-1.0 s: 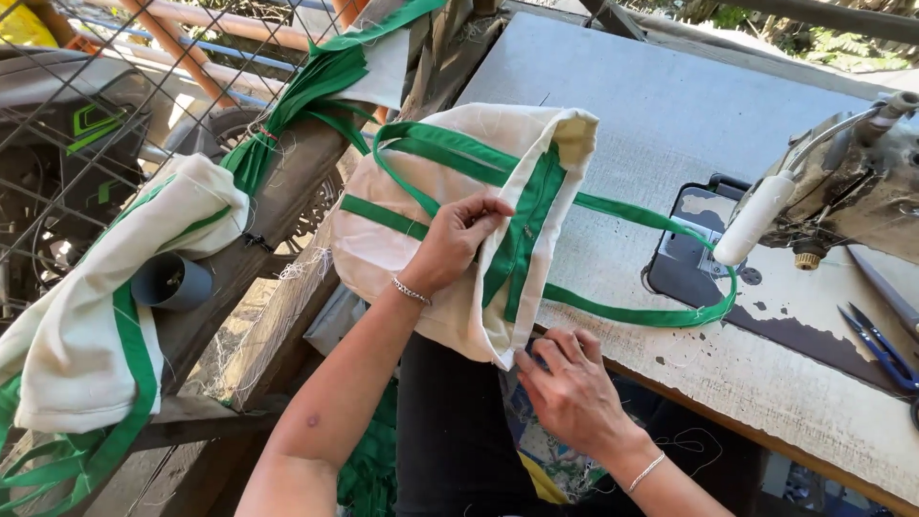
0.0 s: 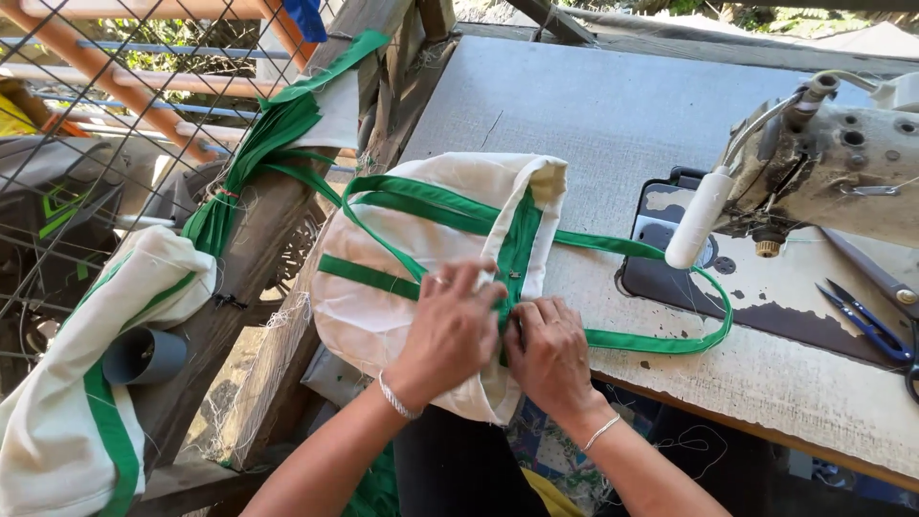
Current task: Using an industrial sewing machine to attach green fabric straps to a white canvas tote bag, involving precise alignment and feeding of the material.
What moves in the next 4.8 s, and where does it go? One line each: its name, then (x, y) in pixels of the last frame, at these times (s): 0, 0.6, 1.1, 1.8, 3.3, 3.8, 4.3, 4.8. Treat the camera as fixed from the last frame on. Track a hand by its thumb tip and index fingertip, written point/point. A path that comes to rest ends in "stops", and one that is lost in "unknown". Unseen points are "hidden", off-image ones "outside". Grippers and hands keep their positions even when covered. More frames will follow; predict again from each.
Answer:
white canvas tote bag with green straps and zipper: (438, 273) (443, 274) (445, 268) (444, 267) (442, 270) (444, 273) (442, 282) (435, 291)
left hand: (498, 320)/(501, 295) (476, 301)/(482, 302) (464, 296)/(480, 300) (469, 298)/(469, 315) (481, 314)/(505, 298) (507, 355)/(516, 310) (484, 434)/(478, 436) (477, 404)/(476, 368)
right hand: (510, 319)/(514, 321) (529, 315)/(523, 310) (484, 348)/(485, 301) (490, 349)/(482, 301) (506, 407)/(486, 382) (490, 439)/(494, 431) (511, 427)/(500, 431) (534, 432)/(527, 455)

